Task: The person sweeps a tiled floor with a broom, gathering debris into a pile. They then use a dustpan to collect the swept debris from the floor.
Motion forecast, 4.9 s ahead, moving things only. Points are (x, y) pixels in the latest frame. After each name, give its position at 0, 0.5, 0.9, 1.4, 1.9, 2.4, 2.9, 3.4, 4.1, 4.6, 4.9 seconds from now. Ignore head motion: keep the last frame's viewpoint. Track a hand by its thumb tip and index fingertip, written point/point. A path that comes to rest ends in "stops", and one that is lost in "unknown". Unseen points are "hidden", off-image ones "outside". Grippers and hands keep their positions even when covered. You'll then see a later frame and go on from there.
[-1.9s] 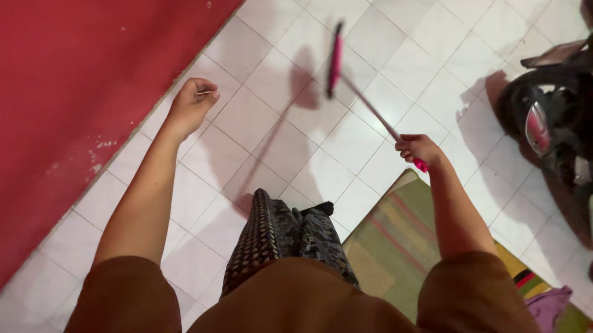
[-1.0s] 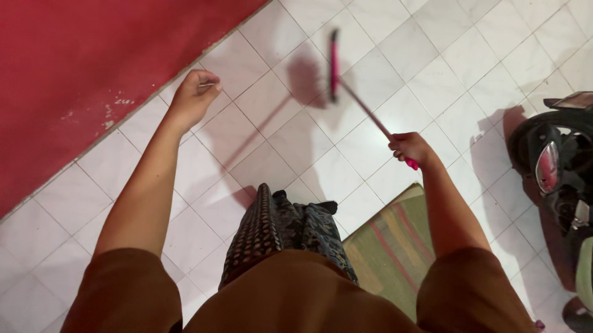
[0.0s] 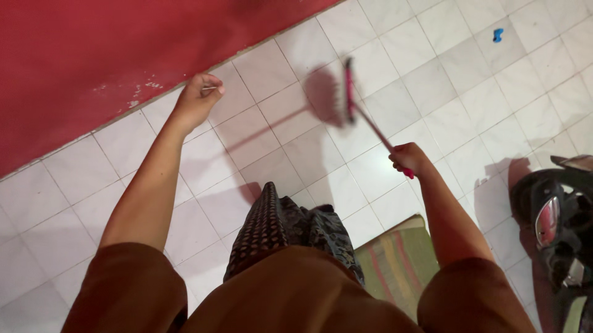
pink broom with black bristles: (363, 116) (272, 121) (356, 79) (285, 46) (373, 23) (280, 21) (341, 22) (367, 13) (404, 25) outside (377, 3)
small thin white stick: (210, 88) (173, 88) (153, 70) (178, 6) outside outside outside outside outside outside outside
left hand: (223, 89)/(217, 82) (188, 86)/(182, 83) (167, 69)/(160, 66) (192, 7)/(185, 5) outside outside outside outside outside outside outside
right hand: (390, 158)/(390, 161) (327, 144)/(324, 143) (378, 120)/(380, 127) (340, 88)/(338, 88) (386, 67)/(388, 73) (334, 61)/(330, 61) (376, 66)/(376, 70) (391, 71)/(391, 74) (403, 69)/(402, 78) (365, 45)/(362, 49) (402, 60)/(401, 63)

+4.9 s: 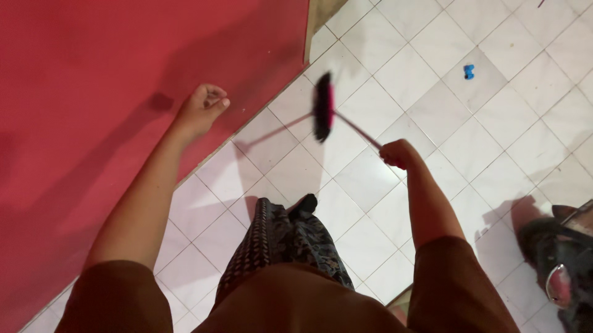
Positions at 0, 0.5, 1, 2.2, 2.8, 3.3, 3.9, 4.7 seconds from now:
pink broom with black bristles: (347, 121) (335, 117) (370, 139) (433, 256) (374, 273) (434, 280) (390, 268) outside
small thin white stick: (215, 99) (224, 89) (253, 93) (378, 168) (389, 196) (389, 197) (402, 222) (434, 262)
left hand: (227, 101)/(221, 95) (234, 91)/(230, 84) (263, 98)/(260, 88) (384, 179)/(382, 169) (394, 206)/(393, 196) (394, 208)/(392, 198) (406, 232)/(404, 221) (438, 274)/(435, 261)
right hand: (387, 161)/(388, 164) (377, 156)/(377, 159) (381, 184)/(379, 184) outside (366, 307)/(364, 316) outside (381, 314)/(377, 316) outside

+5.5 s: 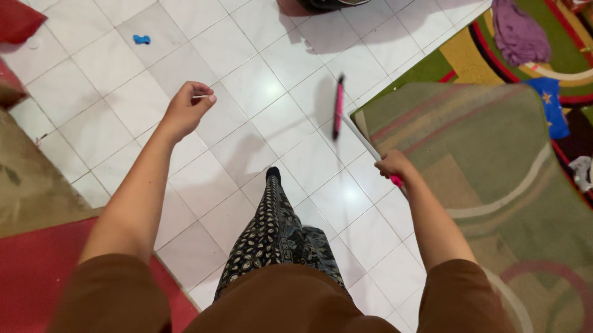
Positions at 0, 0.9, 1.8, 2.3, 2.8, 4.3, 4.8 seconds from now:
pink broom with black bristles: (353, 128) (320, 98) (313, 91) (434, 103) (353, 83) (356, 73) (450, 75)
small thin white stick: (201, 96) (216, 75) (240, 70) (284, 77) (279, 78) (271, 40) (284, 41)
left hand: (213, 98)/(208, 92) (229, 76)/(222, 71) (253, 72)/(244, 66) (296, 79)/(287, 75) (293, 78)/(281, 73) (284, 40)/(274, 36) (297, 40)/(286, 35)
right hand: (376, 166)/(379, 168) (372, 142)/(367, 141) (362, 126)/(357, 127) (453, 130)/(453, 134) (394, 114)/(392, 116) (425, 97)/(418, 100) (465, 97)/(468, 100)

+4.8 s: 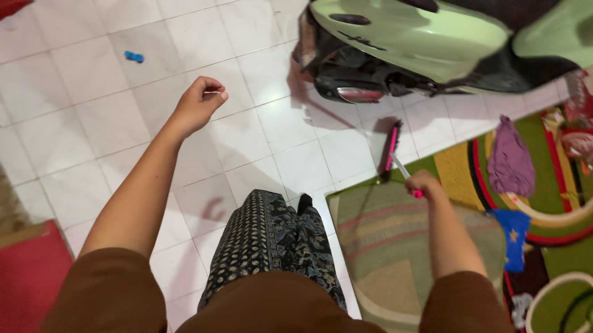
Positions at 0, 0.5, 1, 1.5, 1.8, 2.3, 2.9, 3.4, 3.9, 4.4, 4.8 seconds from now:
pink broom with black bristles: (397, 161) (303, 116) (245, 101) (219, 142) (162, 123) (181, 179) (62, 196) (138, 188) (89, 206) (150, 174) (113, 175)
small thin white stick: (213, 93) (150, 133) (115, 158) (76, 216) (44, 243) (14, 253) outside outside outside outside outside
left hand: (224, 95)/(219, 87) (162, 132)/(156, 127) (127, 154)/(122, 149) (85, 210)/(81, 206) (53, 236)/(49, 233) (20, 248)/(19, 244) outside outside outside outside outside
right hand: (406, 186)/(408, 190) (320, 138)/(322, 141) (304, 119)/(304, 119) (252, 146)/(254, 150) (226, 143)/(229, 149) (224, 172)/(230, 176) (143, 200)/(149, 197) (183, 169)/(186, 168) (149, 174)/(151, 174) (191, 154)/(196, 154) (162, 152)/(170, 149)

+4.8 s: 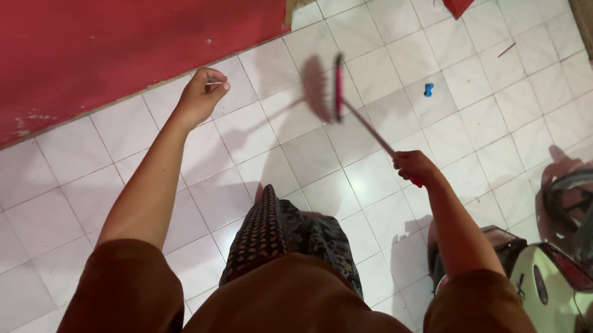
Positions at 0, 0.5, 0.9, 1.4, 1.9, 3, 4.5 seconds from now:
pink broom with black bristles: (359, 117) (279, 149) (359, 119) (243, 163) (313, 108) (363, 72) (334, 37)
small thin white stick: (215, 83) (194, 131) (176, 185) (161, 215) (165, 178) outside outside
left hand: (228, 85)/(222, 80) (207, 130)/(200, 125) (190, 180)/(181, 176) (174, 209)/(164, 204) (177, 174)/(168, 169) outside outside
right hand: (394, 161)/(392, 163) (332, 168)/(329, 170) (382, 153)/(386, 155) (301, 162)/(297, 164) (351, 124)/(356, 131) (363, 128)/(366, 132) (366, 70)/(366, 76)

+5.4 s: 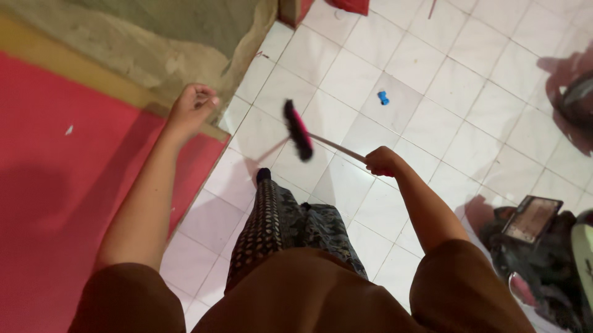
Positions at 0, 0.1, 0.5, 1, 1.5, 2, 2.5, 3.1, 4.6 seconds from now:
pink broom with black bristles: (325, 142) (341, 137) (305, 104) (293, 111) (279, 76) (297, 92) (316, 83) (353, 118) (428, 246)
small thin white stick: (205, 100) (209, 93) (212, 69) (206, 52) (201, 47) (188, 41) (212, 40) (238, 55) (377, 135)
left hand: (216, 101)/(210, 93) (220, 96)/(214, 87) (223, 72)/(219, 63) (216, 57)/(214, 49) (212, 51)/(209, 42) (199, 44)/(196, 37) (221, 47)/(218, 39) (245, 62)/(242, 54) (383, 144)/(381, 136)
right hand: (367, 167)/(372, 171) (375, 164)/(377, 171) (343, 146)/(342, 145) (324, 149)/(323, 149) (321, 121)/(318, 122) (330, 124)/(328, 129) (351, 139)/(350, 139) (366, 159)/(367, 165) (415, 303)/(410, 303)

